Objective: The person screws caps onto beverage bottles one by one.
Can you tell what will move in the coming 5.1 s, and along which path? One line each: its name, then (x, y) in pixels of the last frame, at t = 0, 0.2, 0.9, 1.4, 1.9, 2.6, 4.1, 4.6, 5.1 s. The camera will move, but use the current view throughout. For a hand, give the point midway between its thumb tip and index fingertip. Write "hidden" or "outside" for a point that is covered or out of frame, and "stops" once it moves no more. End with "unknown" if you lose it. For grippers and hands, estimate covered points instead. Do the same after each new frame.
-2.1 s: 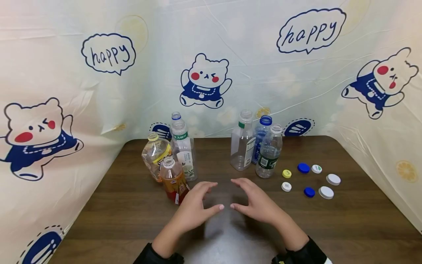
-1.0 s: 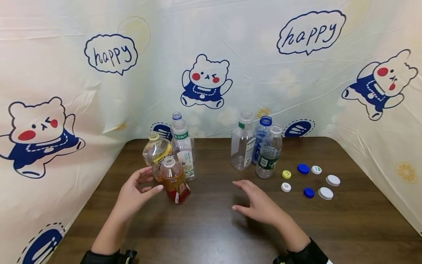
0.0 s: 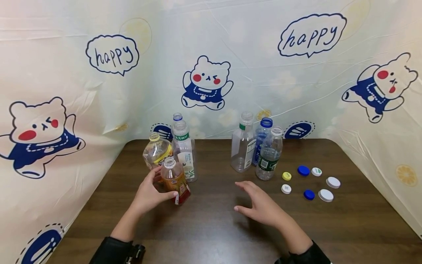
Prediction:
small bottle with orange-red label: (175, 181) (175, 181) (175, 181) (178, 184) (189, 191) (203, 199) (208, 202) (211, 203) (213, 204)
small white bottle cap: (286, 189) (286, 189) (286, 189) (286, 189) (286, 189) hidden (282, 190) (275, 189) (255, 192)
left hand: (167, 179) (169, 180) (174, 180) (176, 182) (189, 189) (203, 195) (209, 198) (212, 199) (214, 200)
right hand: (234, 197) (234, 197) (235, 197) (236, 197) (239, 198) (264, 194) (279, 195) (271, 193) (251, 197)

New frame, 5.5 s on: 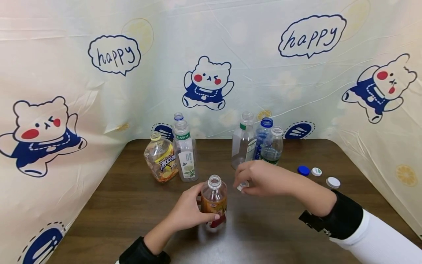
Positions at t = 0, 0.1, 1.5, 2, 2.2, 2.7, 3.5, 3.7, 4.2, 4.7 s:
small bottle with orange-red label: (214, 203) (215, 203) (220, 202) (220, 203) stops
small white bottle cap: (243, 186) (240, 181) (222, 178) (223, 178) (223, 177) (226, 179) (225, 179) (225, 181) (222, 181) (221, 181)
left hand: (215, 200) (216, 201) (222, 199) (222, 200) stops
right hand: (238, 192) (235, 187) (218, 186) (218, 185) (217, 184) (217, 182) (221, 185) (224, 187) (220, 184) (220, 184)

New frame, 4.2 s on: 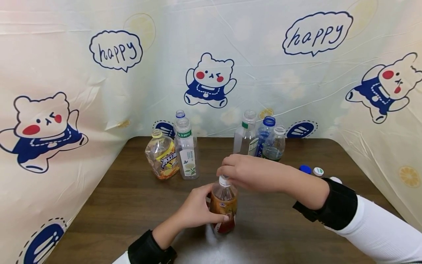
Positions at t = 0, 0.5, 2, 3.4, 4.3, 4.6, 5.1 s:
small bottle with orange-red label: (224, 205) (223, 204) (223, 200) (221, 200) (177, 196) (155, 187) (127, 182)
small white bottle cap: (224, 180) (223, 180) (224, 175) (220, 175) (169, 172) (143, 163) (112, 161)
left hand: (225, 203) (225, 202) (224, 197) (222, 197) (175, 193) (152, 183) (124, 180)
right hand: (222, 183) (222, 183) (231, 176) unknown

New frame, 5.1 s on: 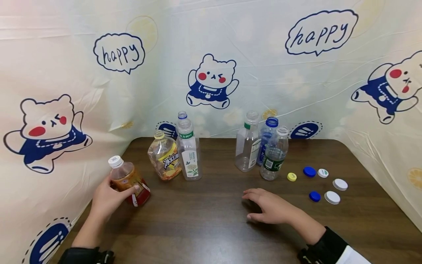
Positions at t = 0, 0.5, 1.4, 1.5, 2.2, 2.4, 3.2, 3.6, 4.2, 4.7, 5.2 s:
small bottle with orange-red label: (129, 183) (122, 182) (116, 178) (116, 179) (113, 180) stops
small white bottle cap: (115, 161) (108, 161) (103, 159) stops
wide clear bottle with yellow label: (165, 156) (165, 156) (165, 156) (165, 156) (165, 156) (165, 156) (165, 156) (164, 157) (160, 159) (155, 168) (162, 175)
left hand: (126, 180) (118, 181) (108, 176) (107, 176) (116, 176) (138, 173) (155, 154) (158, 156) (152, 158) (147, 166) (154, 174)

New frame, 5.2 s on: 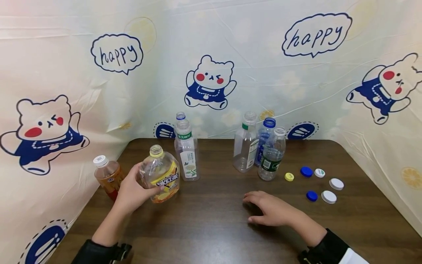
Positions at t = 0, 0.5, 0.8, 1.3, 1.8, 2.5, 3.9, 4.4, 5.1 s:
wide clear bottle with yellow label: (160, 175) (183, 182) (198, 187) (216, 194) (227, 199) stops
yellow bottle cap: (289, 177) (289, 177) (289, 177) (289, 177) (289, 177) hidden (287, 175) (283, 178) (263, 177)
left hand: (153, 175) (177, 182) (193, 187) (212, 193) (221, 195) stops
right hand: (245, 212) (246, 212) (247, 212) (246, 212) (250, 210) (280, 184) (286, 179) (280, 182) (259, 183)

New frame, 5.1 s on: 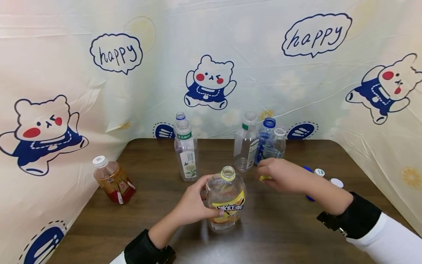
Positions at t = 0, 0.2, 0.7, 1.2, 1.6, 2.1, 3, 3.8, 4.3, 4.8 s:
wide clear bottle with yellow label: (226, 198) (226, 199) (228, 199) (229, 200) (229, 200) (229, 201) (232, 206) stops
yellow bottle cap: (264, 177) (257, 171) (239, 165) (234, 172) (232, 174) (232, 175) (236, 177) (233, 174) (235, 174) (236, 176)
left hand: (221, 195) (222, 195) (223, 196) (224, 196) (224, 197) (223, 197) (226, 202) stops
right hand: (259, 183) (253, 176) (235, 170) (230, 178) (229, 179) (229, 179) (229, 176) (231, 177) (233, 180) (235, 181)

